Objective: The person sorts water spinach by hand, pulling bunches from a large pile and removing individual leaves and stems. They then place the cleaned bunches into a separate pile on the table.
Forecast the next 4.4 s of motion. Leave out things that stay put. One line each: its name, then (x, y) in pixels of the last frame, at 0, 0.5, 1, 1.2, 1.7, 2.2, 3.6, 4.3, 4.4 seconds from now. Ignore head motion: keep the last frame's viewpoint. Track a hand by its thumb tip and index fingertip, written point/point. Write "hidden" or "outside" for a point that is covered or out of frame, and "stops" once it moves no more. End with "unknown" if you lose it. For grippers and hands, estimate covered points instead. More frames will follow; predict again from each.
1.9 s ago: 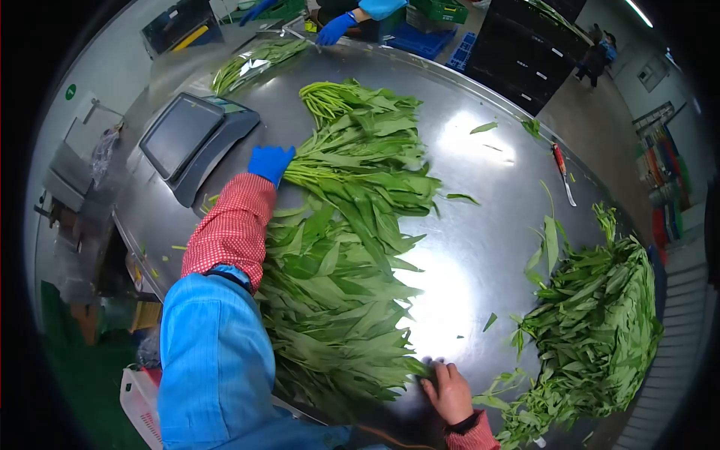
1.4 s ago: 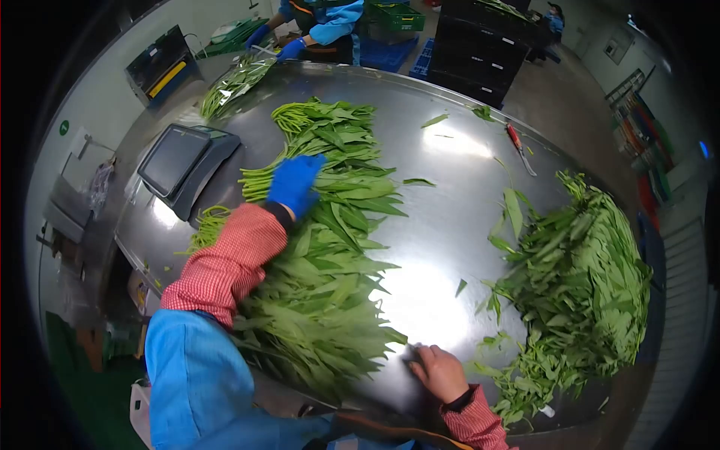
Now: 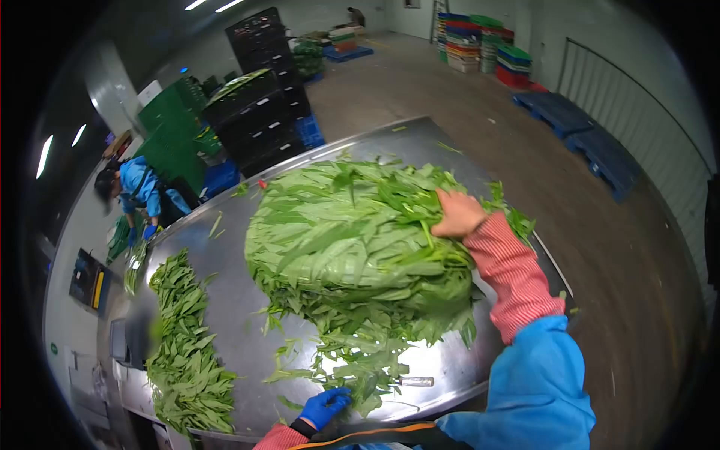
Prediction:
bunch of water spinach: (377, 214) (370, 215) (352, 188) (348, 173) (352, 195) (359, 195) (235, 343) (254, 375) (253, 376)
left hand: (343, 402)/(346, 392) (341, 407)/(342, 397) (331, 410)/(333, 399) (330, 405)/(332, 396) (326, 406)/(328, 396) (326, 410)/(328, 401) (278, 367)/(290, 354) (289, 407)/(298, 399) (281, 403)/(293, 398)
right hand: (436, 230)/(443, 193) (441, 222)/(440, 191) (429, 169)/(430, 148) (427, 189)/(436, 165) (439, 215)/(441, 184) (438, 214)/(445, 184) (282, 389)/(282, 354) (280, 396)/(285, 395) (281, 401)/(286, 399)

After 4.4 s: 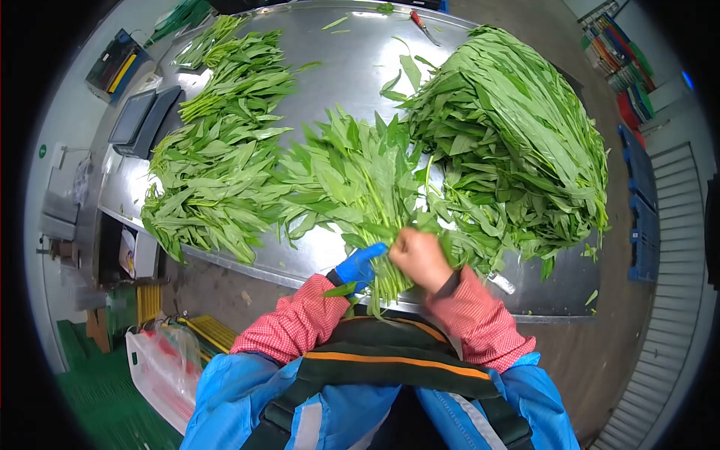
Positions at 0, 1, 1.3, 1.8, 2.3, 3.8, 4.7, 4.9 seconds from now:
bunch of water spinach: (360, 200) (344, 195) (357, 203) (429, 198) (397, 239) (429, 252) (455, 214) (449, 213)
small knife with a pale handle: (497, 280) (497, 280) (497, 280) (497, 280) (497, 280) (478, 257) (513, 259) (523, 259)
left hand: (383, 249)/(396, 248) (377, 252)/(384, 241) (400, 253)/(404, 244) (408, 267)/(419, 230) (416, 245)/(441, 229) (458, 240)/(460, 241) (480, 150)/(481, 138) (479, 133)/(480, 131)
right hand: (394, 247)/(401, 247) (439, 191)/(445, 185) (386, 281)/(412, 240) (441, 265)/(428, 262) (477, 255)/(470, 258) (482, 240)/(488, 238) (488, 236)/(506, 189) (440, 232)/(435, 186)

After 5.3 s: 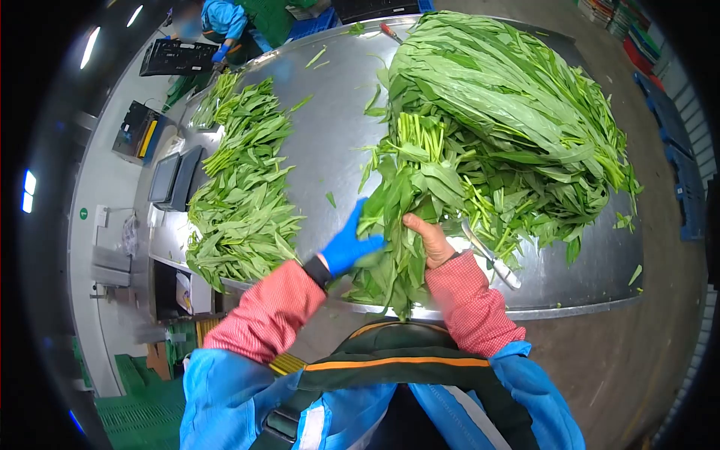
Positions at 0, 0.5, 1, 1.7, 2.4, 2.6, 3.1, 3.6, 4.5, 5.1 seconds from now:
bunch of water spinach: (407, 208) (366, 205) (358, 202) (348, 220) (360, 220) (354, 216) (339, 213) (337, 208) (340, 215) (319, 210)
left hand: (383, 237)/(369, 201) (342, 234)/(322, 189) (338, 234)/(321, 188) (320, 260)/(306, 212) (312, 244)/(335, 203) (305, 243)/(320, 202) (306, 238)/(302, 197) (317, 237)/(302, 197) (316, 254)/(310, 211) (305, 249)/(308, 224)
right hand: (404, 220)/(396, 209) (389, 255)/(385, 245) (428, 200)/(423, 189) (510, 162)/(506, 164) (406, 209)/(422, 196) (470, 190)/(465, 170) (443, 190)/(443, 180) (477, 194)/(473, 187) (493, 154)/(486, 152) (457, 192)/(454, 182)

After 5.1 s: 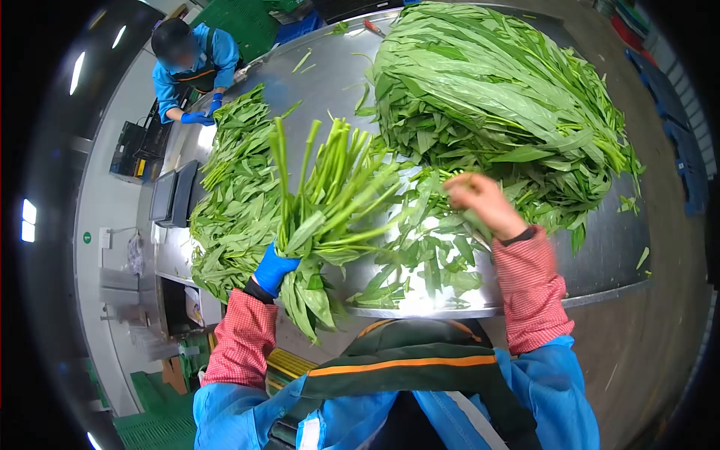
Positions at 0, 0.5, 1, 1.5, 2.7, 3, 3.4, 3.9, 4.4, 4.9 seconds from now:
bunch of water spinach: (315, 219) (309, 228) (298, 228) (297, 236) (299, 234) (289, 237) (295, 230) (294, 237) (322, 234) (328, 218)
left hand: (304, 260)/(305, 234) (286, 258)/(303, 242) (290, 252)/(301, 233) (282, 265)/(293, 245) (294, 277)/(305, 255) (286, 278)/(295, 256) (292, 268)/(305, 247) (287, 274)/(305, 263) (316, 282)/(320, 243) (322, 254)/(286, 215)
right hand: (453, 190)/(449, 180) (450, 149)/(442, 150) (401, 196)/(373, 191) (424, 167)/(404, 150) (382, 218)/(372, 241) (468, 201)/(466, 215) (383, 245)/(369, 225) (466, 203)/(459, 204) (450, 177)/(444, 180) (451, 174)/(452, 174)

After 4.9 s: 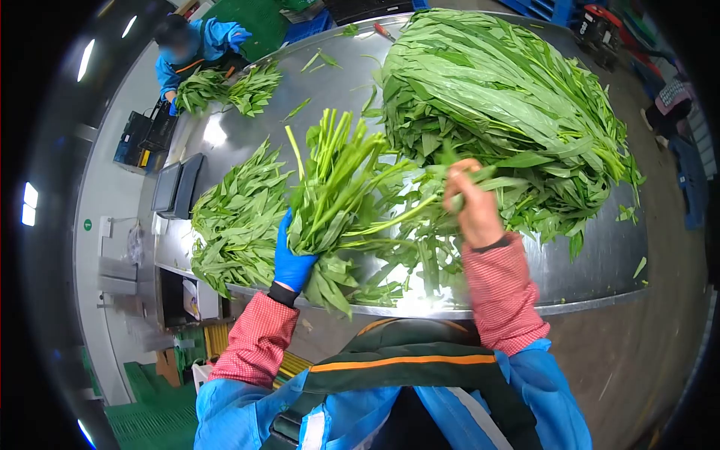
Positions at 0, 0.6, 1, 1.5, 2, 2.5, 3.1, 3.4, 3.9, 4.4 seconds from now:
bunch of water spinach: (332, 214) (338, 216) (353, 222) (355, 223) (349, 219) (369, 221) (370, 226) (338, 221) (355, 220) (362, 227)
left hand: (324, 249)/(291, 209) (323, 258)/(305, 215) (333, 272)/(322, 225) (311, 253)/(313, 216) (301, 255)/(303, 218) (313, 247)/(319, 210) (330, 252)/(327, 213) (308, 251)/(294, 215) (314, 247)/(315, 206) (332, 255)/(316, 216)
right hand: (454, 175)/(454, 175) (455, 163)/(453, 166) (387, 221)/(381, 205) (428, 183)/(441, 152) (456, 203)/(460, 181) (398, 222)/(414, 204) (420, 210)/(422, 208) (515, 170)/(509, 171) (405, 192)/(401, 195) (398, 200)/(397, 186)

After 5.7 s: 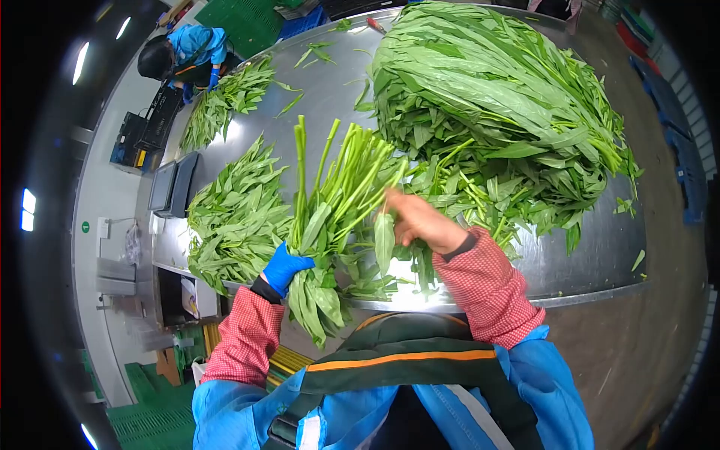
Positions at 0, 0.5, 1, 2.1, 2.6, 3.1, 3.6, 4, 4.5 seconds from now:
bunch of water spinach: (326, 219) (313, 221) (299, 232) hidden hidden (298, 232) (294, 204) (291, 219) (381, 237)
left hand: (313, 262)/(316, 237) (302, 267)/(316, 246) (294, 267)/(308, 259) unknown
right hand: (388, 189)/(381, 216) (367, 198)/(371, 184) (441, 205)/(442, 194) (447, 169)/(435, 175) (435, 164)/(430, 171) (498, 158)/(494, 181) (363, 226)/(364, 213) (403, 239)/(406, 238) (437, 165)/(384, 165)

